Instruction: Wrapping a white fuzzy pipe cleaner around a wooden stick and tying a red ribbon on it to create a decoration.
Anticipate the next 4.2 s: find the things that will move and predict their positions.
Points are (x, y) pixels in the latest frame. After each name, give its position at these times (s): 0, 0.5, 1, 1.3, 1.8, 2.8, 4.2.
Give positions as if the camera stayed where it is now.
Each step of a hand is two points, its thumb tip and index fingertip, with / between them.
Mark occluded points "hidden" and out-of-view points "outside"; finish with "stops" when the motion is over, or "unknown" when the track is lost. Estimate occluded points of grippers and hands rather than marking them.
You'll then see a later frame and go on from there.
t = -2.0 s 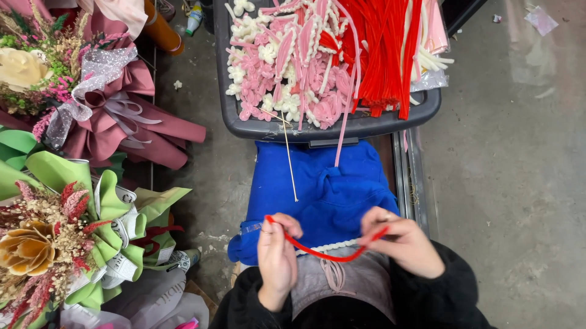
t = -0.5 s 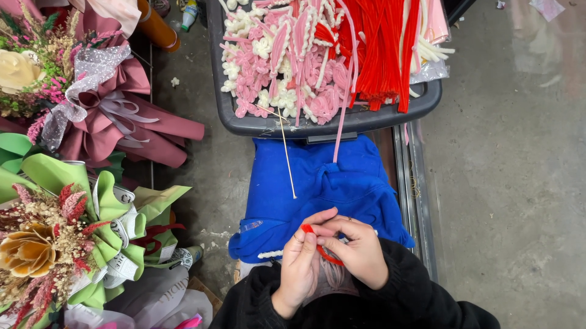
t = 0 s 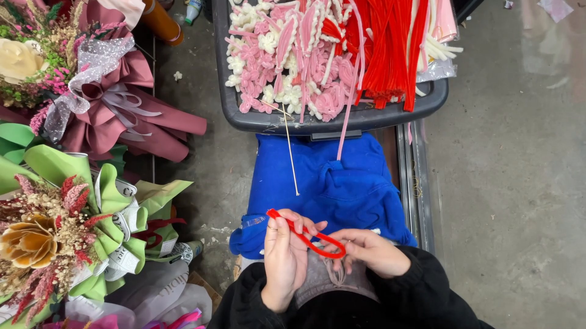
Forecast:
red pipe cleaner: (309, 236) (307, 237) (303, 239) (302, 242) (301, 244) (337, 216) (332, 229)
left hand: (279, 219)/(296, 221) (280, 218)/(297, 221) (281, 221)/(297, 223) (281, 222)/(296, 226) (279, 227)/(294, 230) (175, 254)/(195, 253) (232, 216)/(251, 223)
right hand: (342, 246)/(322, 245) (339, 253)/(324, 257) (333, 263)/(326, 266) (333, 267)/(327, 268) (330, 267)/(329, 263) (371, 227)/(382, 224) (495, 125)/(521, 98)

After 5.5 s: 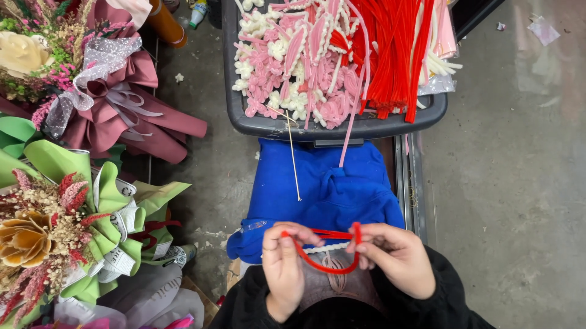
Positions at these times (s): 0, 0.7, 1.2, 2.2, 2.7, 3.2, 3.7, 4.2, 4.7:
red pipe cleaner: (328, 271) (330, 268) (331, 268) (299, 227) (300, 235) (304, 253) (295, 261) (295, 246) (294, 244)
left hand: (287, 236)/(297, 232) (314, 234)/(331, 227) (320, 235)/(341, 226) (264, 192)/(279, 200) (260, 202)/(277, 212) (264, 216)/(280, 230) (246, 222)/(264, 235) (246, 226)/(266, 228) (236, 230)/(254, 232)
right hand: (358, 247)/(352, 234) (324, 245)/(324, 240) (326, 244)/(325, 240) (330, 243)/(323, 262) (329, 256)/(316, 254) (325, 271)/(322, 276) (320, 276)/(324, 286) (327, 261)/(320, 258) (335, 262)/(333, 252)

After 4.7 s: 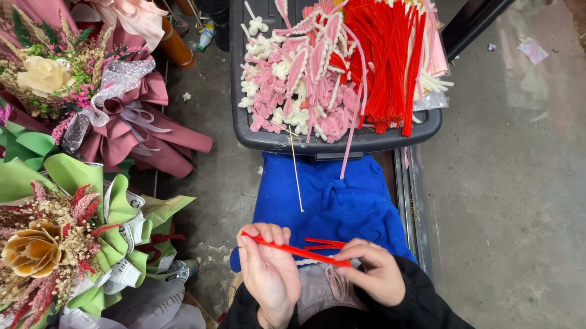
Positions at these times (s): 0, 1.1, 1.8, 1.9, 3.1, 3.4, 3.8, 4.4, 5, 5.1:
red pipe cleaner: (297, 250) (374, 228) (418, 233) (421, 226) (335, 234) (338, 234) (339, 233) (346, 239) stops
white twisted pipe cleaner: (309, 261) (309, 261) (309, 261) (309, 261) (308, 265) (296, 260) (260, 263) (267, 267) (293, 272) (299, 273)
left hand: (242, 236)/(259, 238) (321, 248)/(320, 236) (310, 255)/(314, 239) (319, 250)/(316, 227) (279, 266)/(271, 271) (260, 264)/(265, 260) (220, 276)/(221, 263) (190, 261)/(199, 254) (215, 233)/(222, 216) (217, 231)/(224, 214)
right hand: (337, 269)/(335, 259) (362, 232)/(357, 223) (446, 213)/(423, 211) (449, 213)/(433, 207) (329, 262)/(336, 235) (332, 253)/(335, 240) (337, 252)/(339, 243) (377, 268)/(357, 225) (343, 264)/(330, 251) (351, 265)/(336, 242)

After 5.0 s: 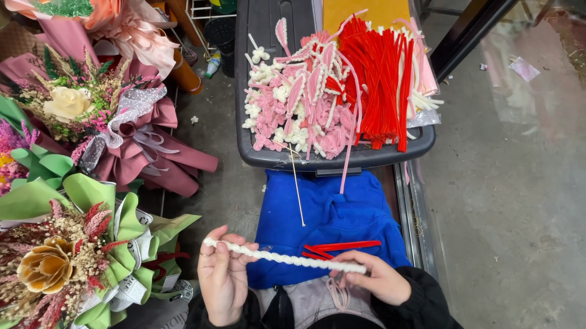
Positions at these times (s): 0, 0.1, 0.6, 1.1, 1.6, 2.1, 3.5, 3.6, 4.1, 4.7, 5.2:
white twisted pipe cleaner: (286, 260) (291, 258) (296, 247) (327, 260) (341, 268) (340, 272) (316, 253) (317, 254) (318, 259) (317, 261) (315, 265)
left hand: (221, 243)/(227, 228) (222, 242)/(229, 226) (228, 236)/(236, 225) (287, 229)/(299, 224) (320, 236)/(334, 220) (326, 239)/(339, 222) (294, 226)/(307, 230) (294, 226)/(307, 230) (289, 229)/(301, 233) (290, 231)/(302, 234) (288, 233)/(299, 238)
right hand: (345, 275)/(331, 262) (352, 276)/(338, 253) (364, 258)/(356, 254) (363, 228)/(357, 229) (329, 241)/(327, 235) (330, 242)/(330, 239) (342, 266)/(329, 272) (346, 274)/(330, 276) (342, 274)/(336, 280) (339, 284)/(341, 282) (337, 291)/(325, 273)

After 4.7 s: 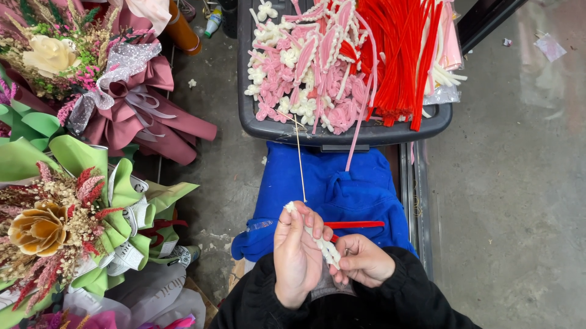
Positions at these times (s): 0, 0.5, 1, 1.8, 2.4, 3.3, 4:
white twisted pipe cleaner: (319, 240) (317, 245) (322, 257) (337, 212) (347, 232) (299, 211) (300, 207)
left hand: (294, 209)/(306, 214) (292, 212)/(303, 218) (294, 217)/(306, 224) (346, 232)/(347, 224) (350, 242)/(350, 225) (305, 215)/(301, 204) (303, 210)/(300, 204)
right hand: (339, 264)/(341, 261) (338, 272)/(326, 253) (335, 280)/(331, 268) (343, 238)/(340, 239) (356, 228)/(355, 227) (373, 226)/(374, 225) (376, 242)/(384, 246)

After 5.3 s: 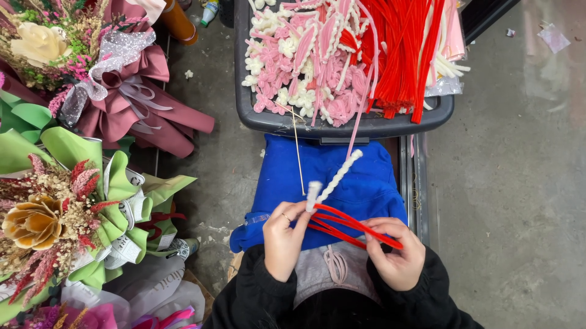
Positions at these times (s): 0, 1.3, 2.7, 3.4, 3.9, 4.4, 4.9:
red pipe cleaner: (357, 225) (329, 243) (332, 262) (335, 263) (319, 258) (323, 267) (319, 261)
white twisted pipe cleaner: (314, 203) (322, 229) (307, 255) (297, 233) (299, 231) (299, 227) (305, 232)
left hand: (312, 210)/(312, 203) (321, 221)/(343, 210) (323, 249)/(346, 247) (308, 232)/(318, 235) (309, 223)/(318, 225) (306, 218)/(312, 229) (314, 246)/(316, 226)
right hand: (368, 234)/(372, 232) (329, 242)/(325, 240) (310, 238)/(307, 246) (318, 245)/(317, 249) (309, 249)/(309, 243) (308, 252)/(313, 254) (313, 249)/(315, 249)

